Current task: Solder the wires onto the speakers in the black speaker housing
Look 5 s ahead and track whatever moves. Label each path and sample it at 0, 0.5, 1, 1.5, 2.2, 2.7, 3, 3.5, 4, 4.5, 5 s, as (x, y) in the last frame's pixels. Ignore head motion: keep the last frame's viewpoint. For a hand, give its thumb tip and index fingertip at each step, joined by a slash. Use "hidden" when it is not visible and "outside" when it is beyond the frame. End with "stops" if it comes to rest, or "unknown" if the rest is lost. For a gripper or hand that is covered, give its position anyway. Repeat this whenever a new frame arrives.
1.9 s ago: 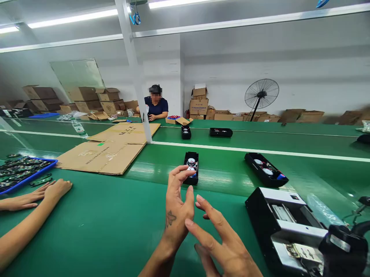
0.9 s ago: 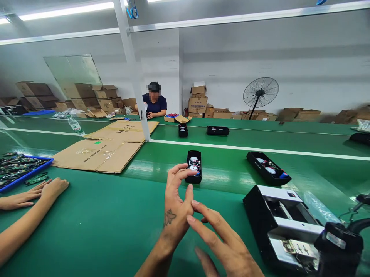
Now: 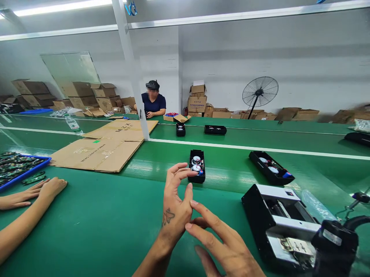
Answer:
left hand: (190, 182)/(196, 176) (190, 182)/(197, 177) (192, 184)/(201, 182) (191, 195)/(204, 190) (189, 202)/(203, 191) (191, 198)/(204, 192) (209, 211)/(226, 217) (228, 232)/(245, 241) (228, 230)/(242, 239) (219, 209)/(210, 200) (204, 197)/(206, 197)
right hand: (207, 238)/(187, 228) (206, 238)/(188, 231) (209, 237)/(187, 224) (208, 242)/(190, 238) (206, 239)/(188, 224) (212, 237)/(192, 231) (220, 228)/(212, 224) (229, 230)/(216, 223) (231, 227)/(218, 221) (234, 223)/(231, 224) (265, 237)/(254, 232)

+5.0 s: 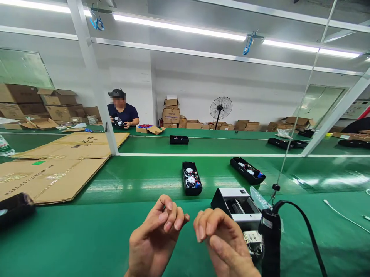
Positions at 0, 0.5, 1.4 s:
left hand: (167, 213)/(169, 212) (173, 224)/(178, 230) (198, 239)/(198, 233)
right hand: (215, 240)/(208, 238) (227, 225)/(226, 223) (230, 230)/(224, 227)

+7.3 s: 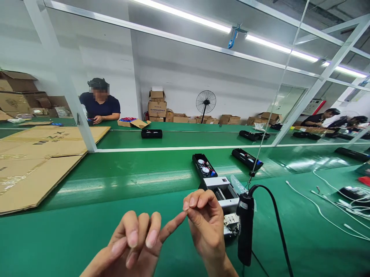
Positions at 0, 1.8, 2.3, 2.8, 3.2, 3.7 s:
left hand: (118, 240)/(123, 247) outside unknown
right hand: (190, 210)/(200, 210) (204, 208)/(202, 197) (193, 215)/(187, 213) (203, 192)/(196, 209) (203, 195)/(202, 212) (199, 198)/(202, 220)

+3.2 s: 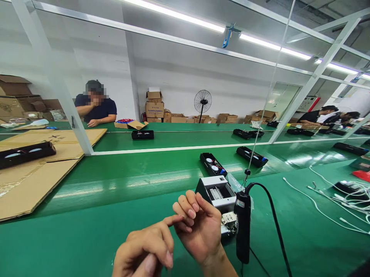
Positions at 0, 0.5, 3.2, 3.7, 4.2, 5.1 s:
left hand: (157, 257)/(161, 273) (145, 211)/(144, 222) outside/(119, 264) (99, 263)/(104, 248) unknown
right hand: (198, 195)/(198, 212) (194, 198)/(198, 221) unknown

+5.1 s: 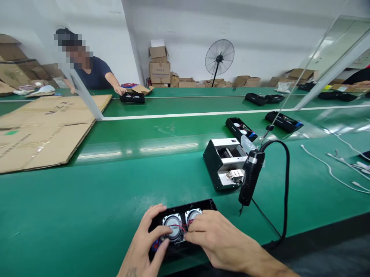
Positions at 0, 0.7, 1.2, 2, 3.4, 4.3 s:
black speaker housing: (184, 229) (185, 230) (186, 220) (184, 209) (186, 219) (195, 216)
black electric screwdriver: (251, 178) (251, 178) (251, 178) (251, 178) (260, 183) (294, 223)
left hand: (163, 236)/(169, 230) (174, 250)/(173, 247) (174, 246)/(176, 237) (175, 229)/(163, 221) (173, 232)/(171, 236) (191, 239)/(187, 235)
right hand: (195, 241)/(185, 243) (192, 258)/(185, 258) (186, 244)/(175, 238) (178, 225)/(175, 216) (249, 177)/(254, 174) (245, 217)/(251, 204)

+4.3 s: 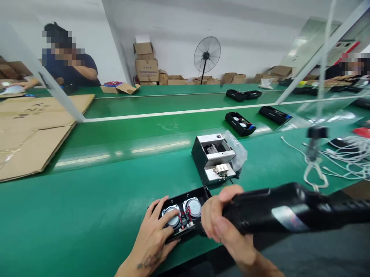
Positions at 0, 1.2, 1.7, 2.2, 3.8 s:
black speaker housing: (184, 214) (186, 216) (173, 222) stops
black electric screwdriver: (266, 212) hidden (284, 166) (271, 186) (256, 239)
left hand: (181, 237)/(175, 234) (180, 232)/(184, 227) (162, 239)/(159, 241) (185, 238)/(181, 232) (181, 238)/(181, 245)

